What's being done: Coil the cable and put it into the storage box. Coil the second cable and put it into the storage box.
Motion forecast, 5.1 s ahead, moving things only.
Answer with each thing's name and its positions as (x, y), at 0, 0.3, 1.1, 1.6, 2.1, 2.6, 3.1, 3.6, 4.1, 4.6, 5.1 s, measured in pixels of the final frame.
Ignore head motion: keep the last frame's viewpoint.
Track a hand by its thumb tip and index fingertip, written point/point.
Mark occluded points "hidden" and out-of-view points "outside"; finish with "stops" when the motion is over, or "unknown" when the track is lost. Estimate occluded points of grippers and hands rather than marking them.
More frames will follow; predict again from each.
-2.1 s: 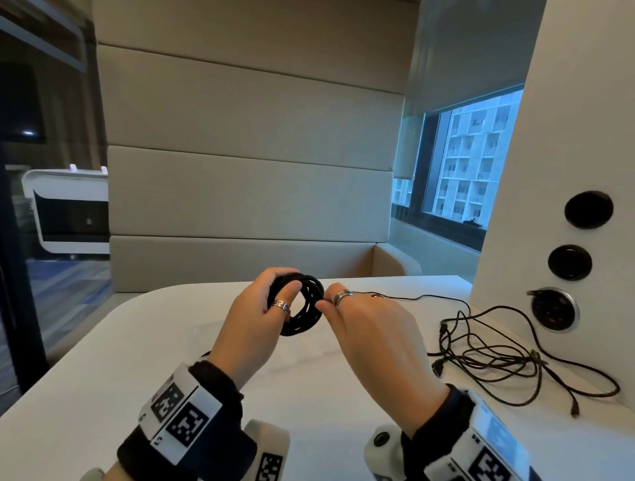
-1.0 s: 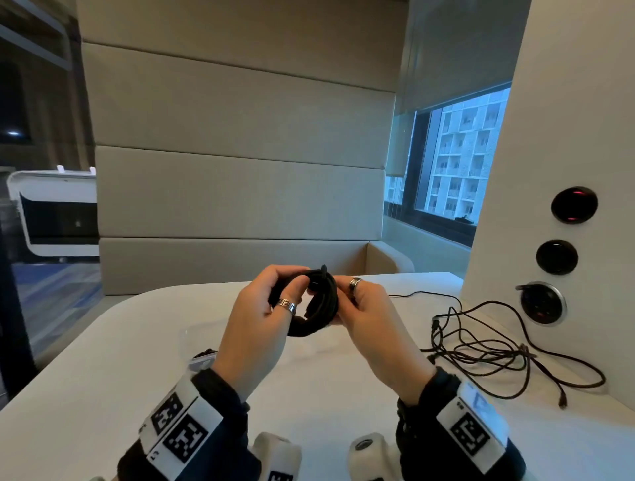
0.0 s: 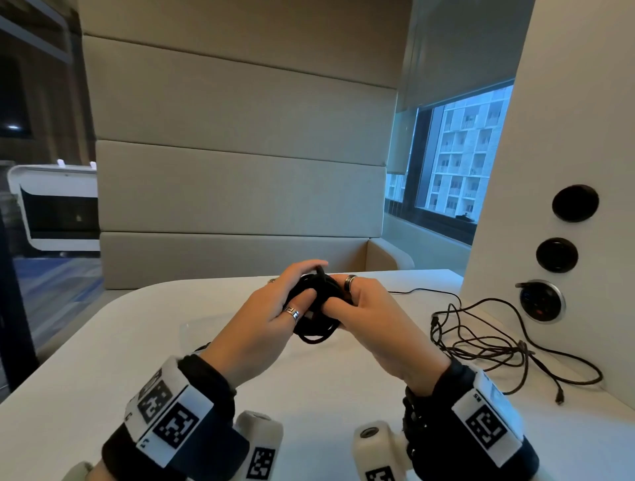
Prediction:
black cable: (316, 307) (305, 315) (243, 309) (239, 317) (218, 300) (226, 313) (224, 310) (240, 323) (246, 328) (246, 347) (247, 349)
left hand: (311, 287)/(331, 264) (300, 283)/(311, 291) (237, 289)/(247, 289) (229, 314)/(225, 312) (239, 295)/(247, 291) (257, 333)/(254, 313) (248, 312)/(252, 308) (198, 342)/(219, 334) (208, 345)/(229, 324) (216, 343)/(233, 332) (223, 345)/(230, 340)
right hand: (322, 304)/(302, 301) (304, 302)/(308, 308) (240, 286)/(232, 291) (238, 296)/(233, 298) (219, 280)/(207, 276) (226, 297)/(222, 288) (227, 290)/(219, 289) (239, 302)/(235, 301) (243, 310)/(239, 312) (243, 324)/(233, 328) (245, 330)/(250, 330)

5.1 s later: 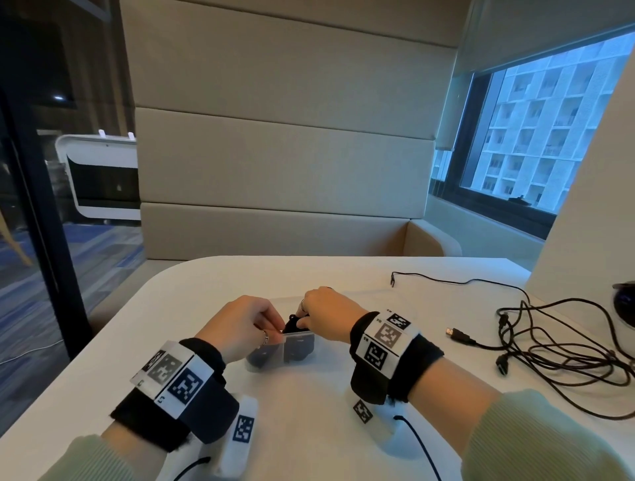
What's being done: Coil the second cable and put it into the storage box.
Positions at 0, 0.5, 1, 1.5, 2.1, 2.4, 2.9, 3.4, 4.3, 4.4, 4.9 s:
black cable: (556, 357) (556, 357) (547, 347) (545, 359) (595, 355) (559, 313) (453, 270) (464, 285) (480, 280) (461, 299) (426, 261)
tangle of thin black cables: (568, 352) (568, 352) (568, 352) (568, 352) (601, 399) (587, 426) (551, 405) outside stops
left hand: (276, 334)/(284, 330) (278, 338)/(286, 331) (293, 325)/(305, 327) (367, 344)/(362, 332) (503, 266)/(482, 215) (452, 258)/(455, 287) (255, 188)/(274, 207) (411, 229)/(433, 260) (464, 289)/(474, 325) (451, 285)/(487, 306) (413, 266)/(400, 287)
right hand: (296, 317)/(300, 317) (317, 303)/(313, 285) (493, 354)/(500, 346) (498, 357)/(498, 347) (492, 267)/(474, 270) (491, 294)/(502, 316) (572, 331)/(571, 339) (413, 260)/(400, 243) (461, 245)/(433, 229) (422, 277)/(388, 271) (430, 273)/(426, 270)

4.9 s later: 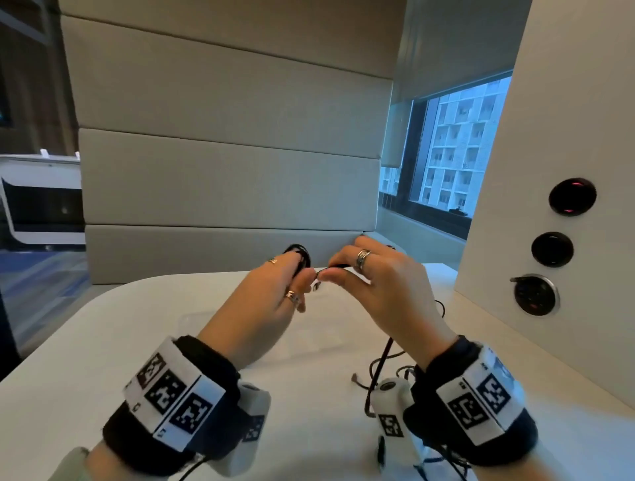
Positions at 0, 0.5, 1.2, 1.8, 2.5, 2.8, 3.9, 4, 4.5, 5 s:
black cable: (301, 260) (309, 279) (263, 282) (222, 246) (239, 260) (251, 260) (309, 277) (279, 250) (309, 294) (274, 266)
tangle of thin black cables: (402, 369) (402, 369) (387, 375) (460, 363) (532, 377) stops
left hand: (310, 267)/(307, 287) (310, 270)/(336, 275) (293, 295)/(248, 298) (243, 245)/(207, 268) (266, 256)/(231, 280) (273, 246)/(268, 276) (323, 270)/(331, 285) (300, 247)/(308, 241) (319, 280)/(310, 317) (289, 265)/(278, 271)
right hand: (318, 271)/(328, 271) (317, 288)/(305, 308) (341, 320)/(357, 338) (421, 348)/(427, 346) (391, 288)/(389, 276) (300, 287)/(298, 291) (314, 265)/(316, 270) (280, 298)/(288, 306) (321, 247)/(316, 254) (297, 258)/(288, 291)

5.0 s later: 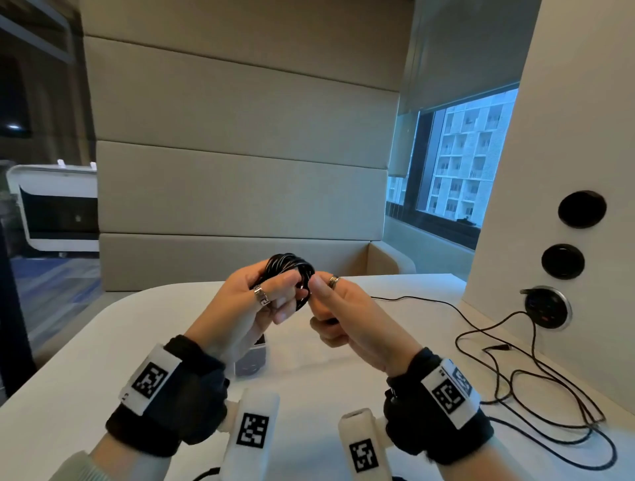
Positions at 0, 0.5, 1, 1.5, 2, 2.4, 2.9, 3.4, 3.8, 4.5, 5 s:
black cable: (289, 278) (298, 286) (296, 297) (290, 292) (304, 298) (297, 284) (299, 282) (288, 281) (294, 279) (276, 275) (293, 271)
left hand: (303, 277)/(292, 282) (293, 269)/(305, 272) (289, 274)/(287, 292) (282, 266)/(292, 289) (299, 268)/(319, 289) (287, 257)/(313, 278) (286, 249)/(303, 273) (276, 235)/(290, 268) (290, 251)/(282, 268) (277, 244)/(283, 260) (274, 242)/(301, 263)
right hand: (311, 270)/(301, 302) (311, 276)/(315, 302) (340, 267)/(337, 291) (295, 289)/(305, 286) (304, 284)/(292, 287) (316, 285)/(288, 292) (333, 280)/(343, 307) (319, 282)/(307, 291) (322, 271)/(320, 284) (322, 270)/(334, 274) (307, 273)/(293, 267)

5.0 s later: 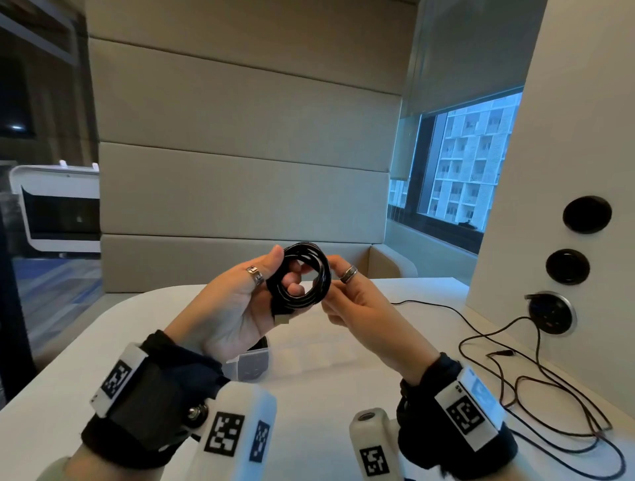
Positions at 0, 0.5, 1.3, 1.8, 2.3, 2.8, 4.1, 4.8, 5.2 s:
black cable: (300, 276) (318, 271) (296, 280) (286, 262) (285, 261) (289, 262) (295, 280) (289, 305) (275, 302)
left hand: (281, 247)/(308, 268) (295, 255)/(325, 266) (283, 246)/(295, 263) (269, 243)/(278, 251) (275, 245)/(288, 248) (283, 255)/(295, 257) (293, 272)/(306, 268) (278, 289)/(290, 307) (280, 276)/(289, 281)
right hand: (313, 278)/(299, 272) (325, 271)/(310, 285) (312, 284)/(295, 278) (325, 274)/(323, 273) (302, 289)/(294, 271) (320, 276)/(300, 258) (312, 282)/(291, 282) (288, 299)/(290, 303) (276, 300)/(283, 297)

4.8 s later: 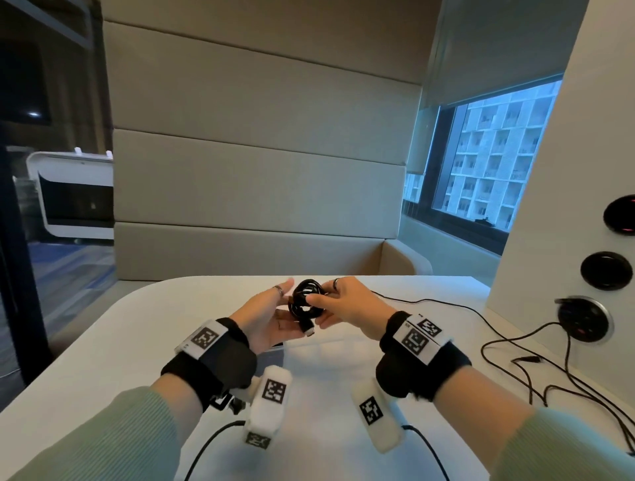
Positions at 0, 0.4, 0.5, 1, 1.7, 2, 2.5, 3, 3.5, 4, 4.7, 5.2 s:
black cable: (307, 301) (293, 299) (288, 297) (280, 295) (280, 305) (284, 300) (294, 302) (314, 293) (324, 295) (321, 286) (318, 287) (296, 327)
left hand: (296, 285)/(307, 304) (298, 272)/(307, 277) (291, 261)/(300, 273) (253, 245)/(280, 272) (269, 272)/(282, 284) (274, 280)/(298, 290) (270, 291)/(309, 299) (326, 307)/(300, 263) (350, 347)/(334, 290) (331, 295)/(323, 293) (295, 303)/(288, 288) (283, 349)/(282, 345)
right hand: (305, 296)/(307, 299) (295, 296)/(301, 294) (290, 302)/(297, 297) (274, 313)/(284, 309) (280, 323)/(276, 284) (295, 308)/(287, 278) (298, 301)/(290, 282) (326, 287)/(317, 273) (333, 287)/(323, 282) (334, 284)/(324, 279) (320, 283)/(321, 272) (290, 330)/(291, 314)

